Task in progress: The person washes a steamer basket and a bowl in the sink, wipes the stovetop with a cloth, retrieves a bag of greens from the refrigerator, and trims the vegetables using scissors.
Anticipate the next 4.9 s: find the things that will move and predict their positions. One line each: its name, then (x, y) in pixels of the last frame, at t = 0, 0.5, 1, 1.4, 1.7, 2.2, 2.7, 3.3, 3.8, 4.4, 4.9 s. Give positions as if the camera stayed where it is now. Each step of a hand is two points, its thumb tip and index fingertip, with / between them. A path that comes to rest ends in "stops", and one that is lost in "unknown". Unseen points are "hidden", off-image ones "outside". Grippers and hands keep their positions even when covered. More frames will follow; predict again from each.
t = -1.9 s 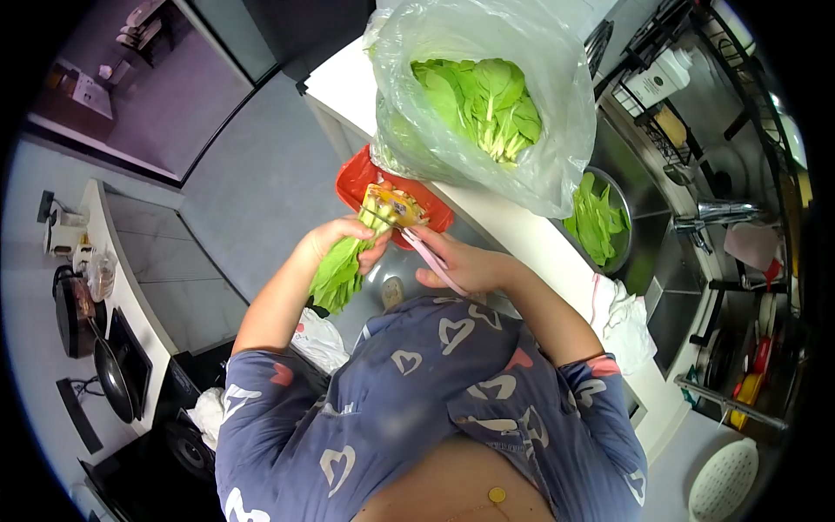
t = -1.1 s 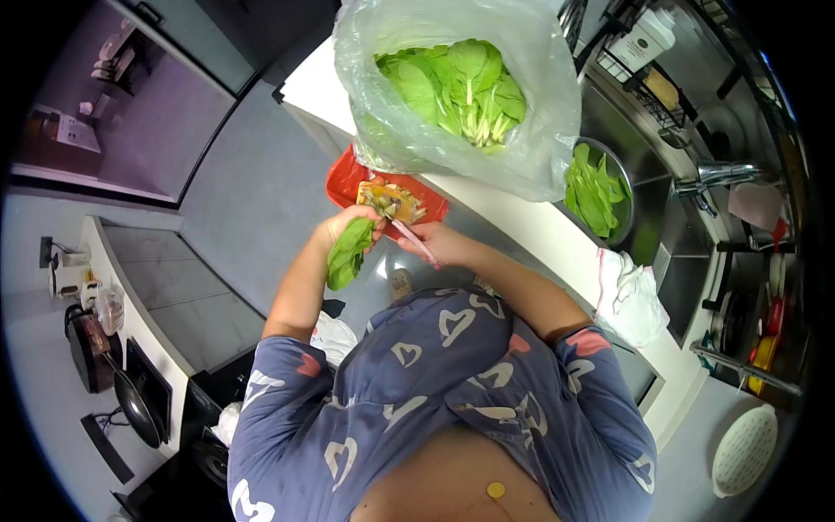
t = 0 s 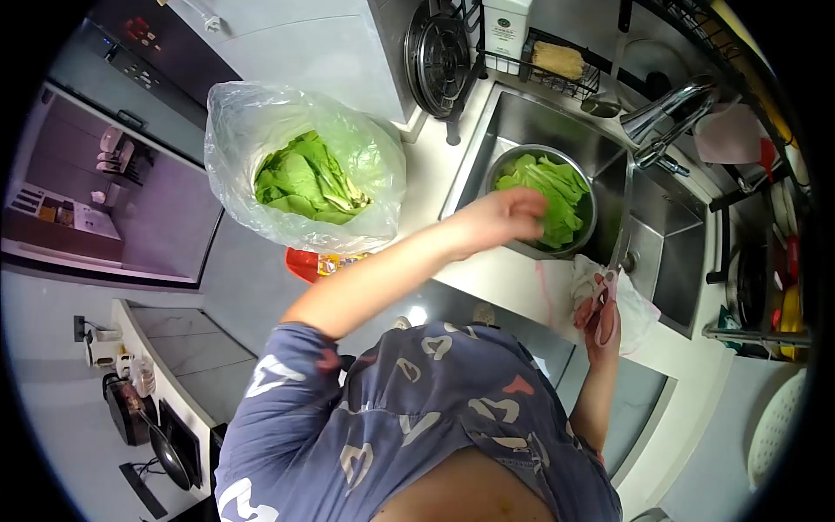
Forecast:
pink-handled scissors: (609, 287) (585, 249) (587, 288) (581, 286) (549, 262) (403, 256) (274, 288) (307, 296) (312, 292) (325, 287) (328, 285)
bunch of leafy greens: hidden hidden (348, 190) (303, 141) (229, 155) (213, 281) (270, 306) (273, 301) (291, 290) (301, 300) (303, 305)
left hand: (538, 233)/(546, 209) (346, 188)/(356, 190) (349, 180)/(365, 170) (292, 167)/(306, 147) (171, 151)/(183, 133) (152, 273)/(167, 265) (228, 301)/(238, 280) (268, 298)/(262, 283) (290, 289)/(286, 285) (299, 290)/(305, 289) (309, 291)/(315, 290)
right hand: (617, 300)/(598, 274) (594, 274)/(568, 244) (592, 316)/(571, 282) (584, 319)/(565, 283) (555, 293)/(536, 262) (393, 295)/(390, 252) (269, 323)/(269, 285) (305, 321)/(307, 292) (305, 302)/(316, 307) (323, 303)/(329, 292) (325, 300)/(329, 294)

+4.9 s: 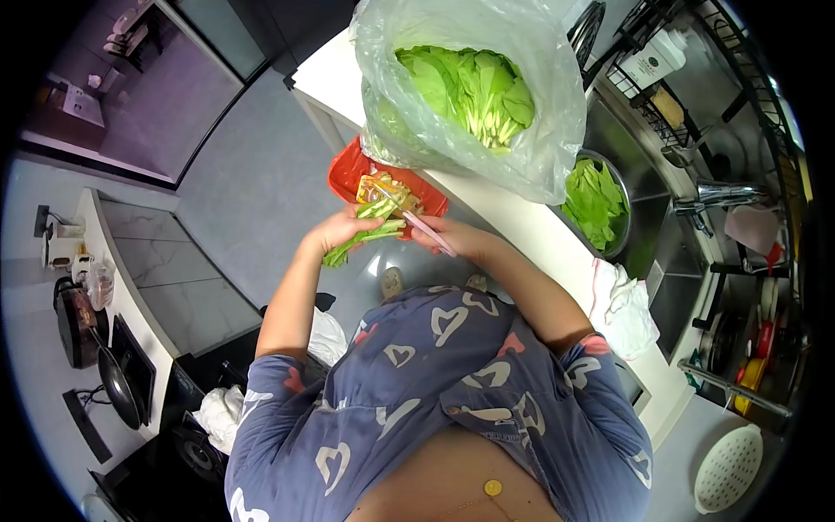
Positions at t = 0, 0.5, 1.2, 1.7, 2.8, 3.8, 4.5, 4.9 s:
pink-handled scissors: (412, 218) (466, 227) (640, 324) (658, 286) (641, 304) (638, 286) (631, 266) (634, 225)
bunch of leafy greens: (357, 232) (364, 229) (590, 206) (598, 201) stops
bunch of leafy greens: hidden hidden hidden hidden (472, 81) (469, 98) (488, 81) (440, 42)
left hand: (384, 219)/(383, 219) (392, 227)/(391, 215) (618, 216)/(611, 209) (504, 107)/(502, 103) (478, 69)/(491, 63) (495, 100)/(502, 93) (481, 41)/(484, 41) outside
right hand: (411, 236)/(403, 228) (466, 247)/(461, 242) (647, 328)/(630, 312) (662, 304)/(642, 277) (646, 323)/(628, 292) (641, 308)/(622, 278) (633, 290)/(611, 261) (617, 260)/(615, 219)

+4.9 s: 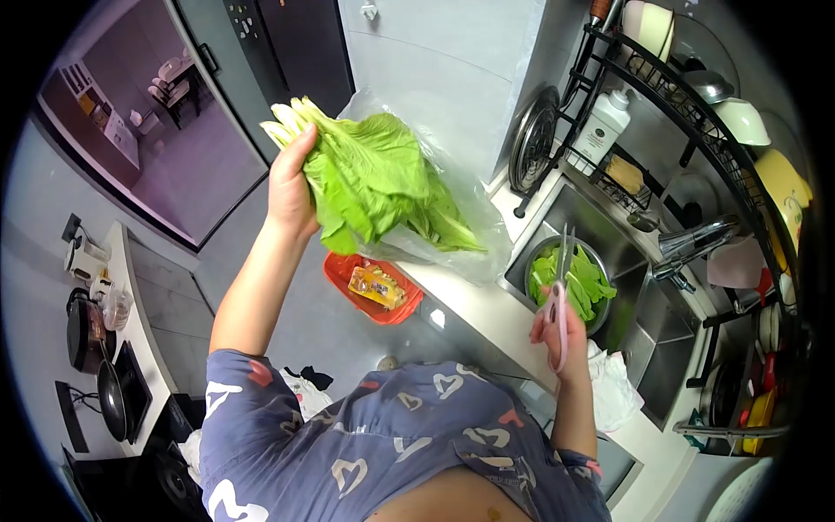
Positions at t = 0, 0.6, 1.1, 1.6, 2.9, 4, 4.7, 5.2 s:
pink-handled scissors: (558, 291) (357, 298) (358, 301) (392, 309) (510, 330) (575, 321) (567, 357) (567, 357)
bunch of leafy greens: (355, 170) (303, 301) (331, 309) (354, 309) (406, 324) (572, 283) stops
bunch of leafy greens: hidden hidden hidden hidden hidden hidden (439, 204) (405, 220)
left hand: (309, 124)/(340, 120) (307, 274)/(291, 260) (336, 287)/(318, 276) (370, 296)/(368, 282) (447, 328)/(457, 326) (408, 220)/(408, 219) (443, 217)/(466, 205) (417, 225)/(425, 225)
right hand: (540, 325)/(542, 289) (354, 334)/(360, 303) (349, 318)/(362, 320) (386, 319)/(391, 324) (496, 348)/(493, 332) (569, 338)/(563, 322) (558, 373)/(553, 357) (556, 374)/(552, 355)

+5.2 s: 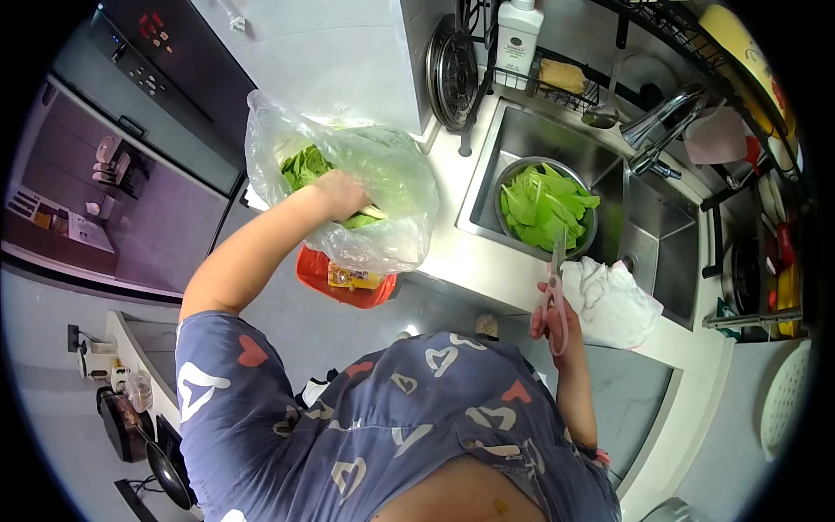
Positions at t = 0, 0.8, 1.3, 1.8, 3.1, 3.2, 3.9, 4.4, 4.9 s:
pink-handled scissors: (555, 286) (548, 280) (482, 154) (285, 234) (319, 297) (323, 297) (364, 289) (362, 289) (357, 290)
bunch of leafy greens: (346, 202) (298, 168) (282, 227) (269, 309) (293, 314) (298, 313) (325, 307) (333, 303) (332, 302)
left hand: (359, 202)/(367, 199) (265, 148)/(268, 128) (206, 164)/(239, 145) (247, 294)/(247, 253) (292, 305)/(281, 287) (298, 306)/(288, 287) (331, 305)/(334, 283) (340, 302)/(346, 283) (338, 296)/(342, 277)
right hand: (548, 308)/(539, 288) (547, 301)/(534, 284) (444, 200)/(452, 145) (268, 279)/(273, 235) (317, 320)/(329, 310) (319, 317)/(332, 312) (357, 300)/(362, 297) (354, 298)/(364, 304) (349, 301)/(359, 301)

